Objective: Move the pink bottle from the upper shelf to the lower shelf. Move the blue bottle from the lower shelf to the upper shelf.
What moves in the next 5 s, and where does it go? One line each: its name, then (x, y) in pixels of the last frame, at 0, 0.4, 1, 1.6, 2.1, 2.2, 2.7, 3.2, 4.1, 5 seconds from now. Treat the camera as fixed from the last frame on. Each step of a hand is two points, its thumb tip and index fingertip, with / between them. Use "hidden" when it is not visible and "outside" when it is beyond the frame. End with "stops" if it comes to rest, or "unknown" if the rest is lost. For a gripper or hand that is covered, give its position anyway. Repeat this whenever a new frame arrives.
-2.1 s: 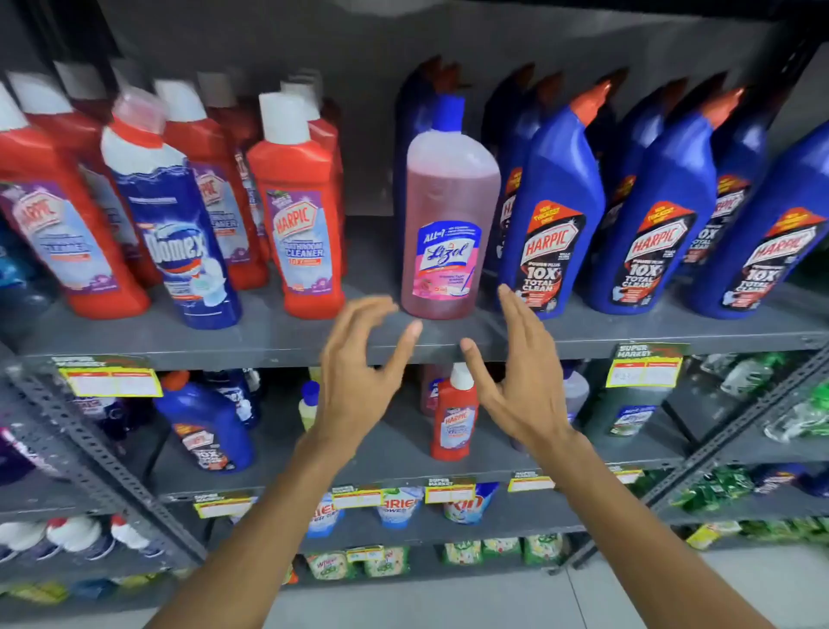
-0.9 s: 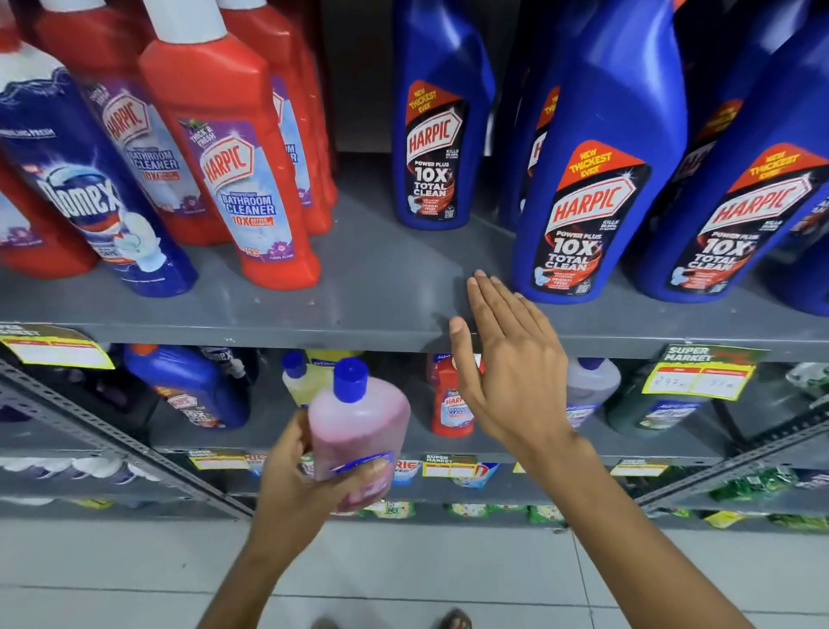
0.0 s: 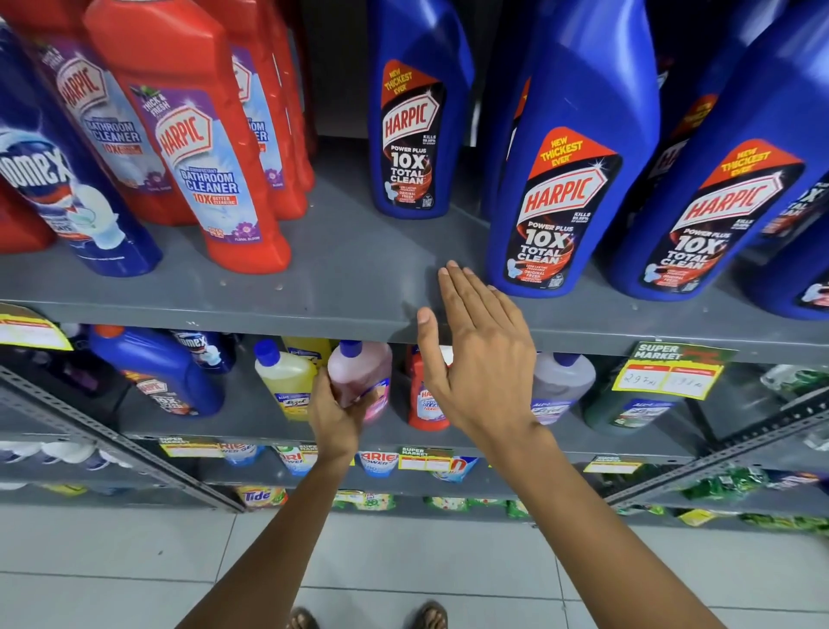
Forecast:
blue Harpic bottle: (158, 371) (158, 371) (158, 371) (158, 371) (166, 375) (165, 374) (127, 424) (163, 296) (387, 145) (403, 142)
left hand: (376, 396)/(338, 370) (382, 389)/(342, 367) (382, 452)/(347, 429) (163, 414)/(130, 387) (172, 404)/(165, 377) (172, 404)/(161, 378) (158, 457)/(141, 425) (208, 381)/(181, 300) (398, 208)/(363, 133) (409, 205)/(372, 133)
right hand: (435, 308)/(458, 270) (433, 308)/(457, 272) (411, 353)/(423, 306) (216, 422)/(240, 385) (212, 418)/(237, 385) (212, 418)/(236, 385) (218, 426)/(218, 388) (379, 328)/(391, 278) (442, 312)/(456, 278) (441, 313)/(454, 279)

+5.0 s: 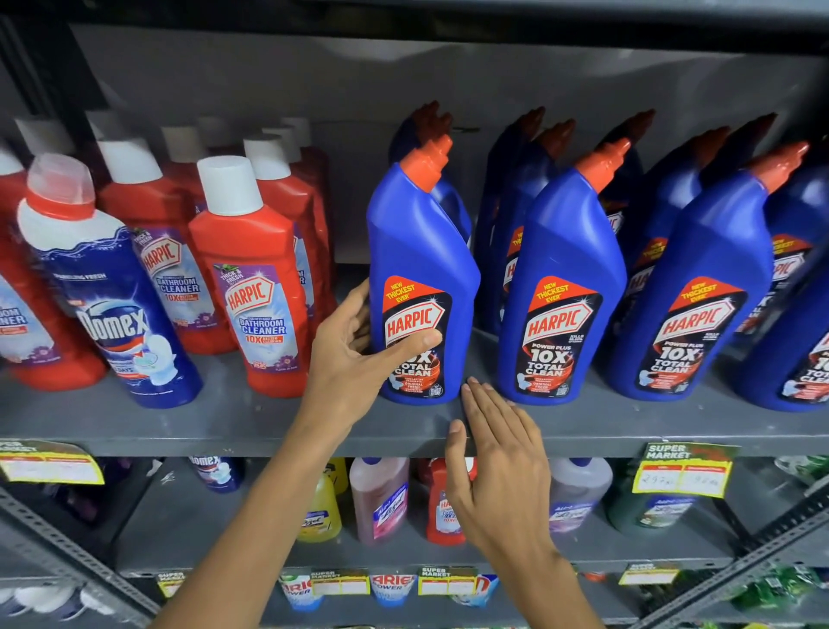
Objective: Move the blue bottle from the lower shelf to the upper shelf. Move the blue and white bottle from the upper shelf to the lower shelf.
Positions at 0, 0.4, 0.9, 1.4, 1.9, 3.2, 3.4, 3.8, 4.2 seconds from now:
blue and white Domex bottle: (109, 296) (109, 296) (109, 296) (109, 296) (30, 314) (181, 499) stops
left hand: (431, 335)/(396, 278) (430, 339)/(394, 288) (244, 398)/(234, 389) (133, 339)/(100, 294) (65, 373)/(39, 310) (178, 528)/(182, 489) (175, 530)/(179, 486) (174, 532)/(176, 489) (175, 562)/(161, 523)
right hand: (463, 426)/(470, 390) (459, 424)/(468, 388) (321, 445)/(320, 397) (158, 423)/(211, 368) (172, 427)/(215, 383) (175, 423)/(216, 378) (176, 423)/(217, 378) (174, 425)/(216, 379) (174, 438)/(207, 384)

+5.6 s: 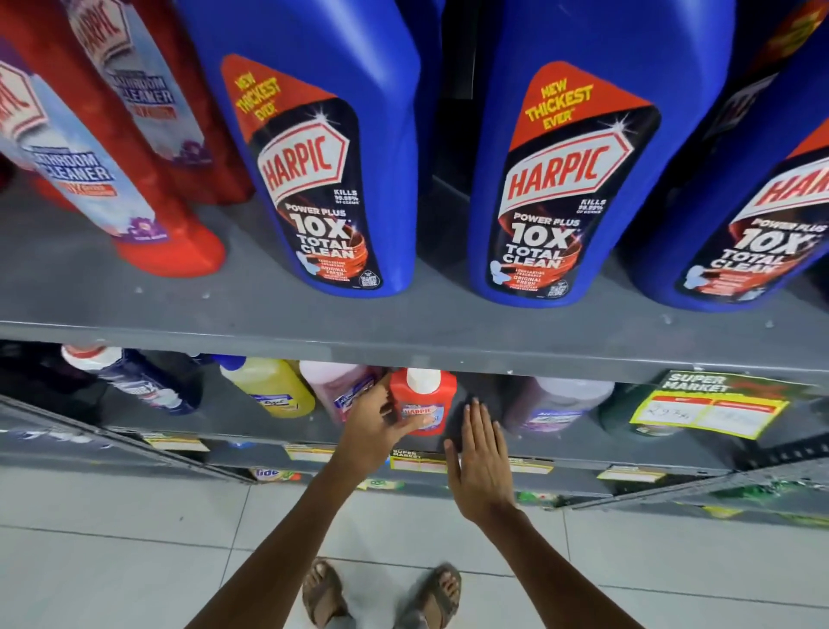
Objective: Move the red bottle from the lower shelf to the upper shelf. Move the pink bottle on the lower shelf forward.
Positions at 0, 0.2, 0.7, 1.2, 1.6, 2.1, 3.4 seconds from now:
red Harpic bottle: (422, 401) (395, 421) (8, 391) outside outside outside (20, 248)
left hand: (421, 424)/(410, 389) (395, 448)/(383, 405) (30, 439)/(23, 353) outside outside outside (358, 404)/(334, 394)
right hand: (453, 438)/(470, 405) (438, 437)/(444, 404) (232, 413)/(210, 369) (63, 322)/(81, 274) (81, 315)/(96, 274) (76, 315)/(98, 273) (450, 441)/(469, 412)

